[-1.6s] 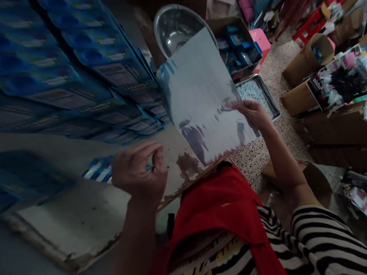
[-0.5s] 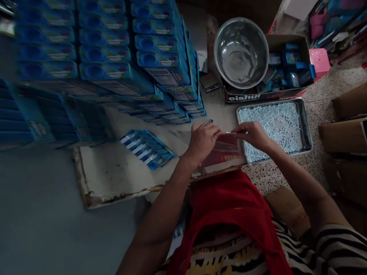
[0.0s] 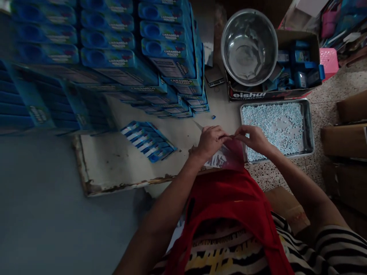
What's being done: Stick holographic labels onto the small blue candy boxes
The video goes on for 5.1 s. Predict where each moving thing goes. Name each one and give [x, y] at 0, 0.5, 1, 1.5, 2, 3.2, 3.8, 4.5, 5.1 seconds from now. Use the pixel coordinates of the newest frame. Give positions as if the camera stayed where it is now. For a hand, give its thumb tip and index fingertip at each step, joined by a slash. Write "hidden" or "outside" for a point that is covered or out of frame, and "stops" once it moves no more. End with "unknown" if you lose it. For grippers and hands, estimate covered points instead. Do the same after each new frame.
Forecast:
holographic label sheet: [224, 153] [215, 154] [213, 155] [210, 155] [208, 154] [205, 154] [204, 155] [197, 155] [198, 150]
left hand: [230, 135]/[229, 137] [221, 136]/[220, 138] [211, 137]/[213, 140] [207, 135]/[208, 135] [199, 134]/[201, 135] [189, 139]/[188, 138] [183, 139]/[181, 140] [176, 138]/[178, 141] [175, 138]/[177, 140]
right hand: [234, 137]/[234, 137] [226, 132]/[224, 134] [217, 135]/[216, 137] [211, 133]/[210, 135] [203, 132]/[203, 135] [196, 135]/[199, 139] [188, 136]/[188, 140] [180, 139]/[176, 132] [185, 150]/[187, 149]

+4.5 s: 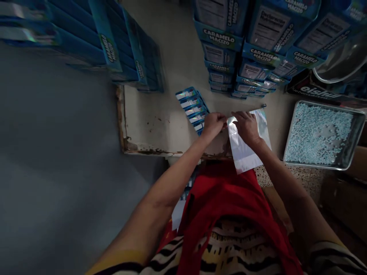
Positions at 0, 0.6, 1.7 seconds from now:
holographic label sheet: [248, 143] [250, 138] [249, 135]
holographic label strip: hidden [228, 124] [204, 138]
left hand: [226, 119]/[227, 122] [227, 118]/[228, 121] [197, 138]/[198, 142]
right hand: [234, 121]/[230, 113] [233, 133]/[232, 132] [206, 134]/[214, 139]

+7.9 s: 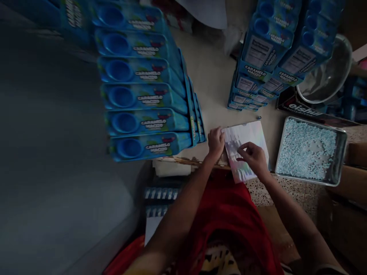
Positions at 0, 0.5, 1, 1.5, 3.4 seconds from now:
holographic label strip: hidden [220, 170] [99, 2] [135, 21] [124, 35]
holographic label strip: [242, 159] [246, 201] [144, 39] [165, 35] [125, 48]
left hand: [225, 132]/[226, 131] [204, 173]/[206, 178] outside/[65, 11] [106, 0]/[119, 39] unknown
right hand: [237, 150]/[238, 152] [216, 170]/[233, 165] outside/[145, 16] [141, 16]/[171, 24] [162, 34]/[190, 44]

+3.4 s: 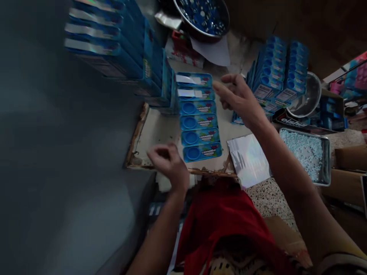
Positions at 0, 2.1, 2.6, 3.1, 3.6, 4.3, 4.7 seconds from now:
holographic label strip: hidden hidden hidden hidden hidden [265, 158] [198, 110]
holographic label strip: hidden hidden hidden hidden [231, 153] [274, 174] [220, 134]
right hand: [216, 88]/[221, 88] [235, 146]/[232, 139] [233, 147]/[231, 139] [232, 146]/[231, 140] [235, 148]/[235, 149] [271, 156]/[270, 159] [211, 105]/[216, 112]

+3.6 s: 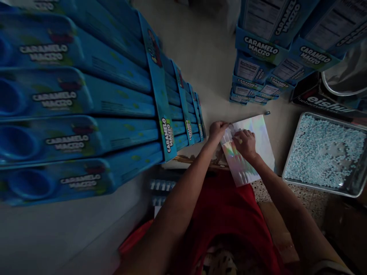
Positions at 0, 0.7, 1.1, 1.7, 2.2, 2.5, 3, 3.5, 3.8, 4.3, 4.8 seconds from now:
holographic label strip: hidden [258, 185] hidden outside [14, 39] stops
holographic label strip: [229, 143] [273, 220] hidden [94, 103] hidden hidden hidden [3, 97] [24, 91] stops
left hand: [229, 124]/[229, 128] [252, 189]/[245, 186] unknown
right hand: [235, 138]/[235, 138] [270, 188]/[272, 183] unknown

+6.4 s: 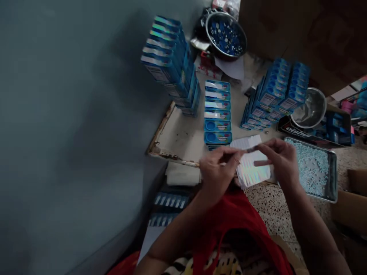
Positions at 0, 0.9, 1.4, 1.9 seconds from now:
holographic label strip: [251, 150] [212, 128] [204, 126] [204, 126]
holographic label strip: [263, 163] [225, 141] [211, 140] [208, 136]
left hand: [242, 148]/[238, 153] [206, 124]/[201, 132] [207, 144]/[203, 149] [204, 132]/[191, 141]
right hand: [256, 144]/[260, 149] [215, 124]/[226, 121] [190, 116]/[215, 114] [220, 133]/[229, 124]

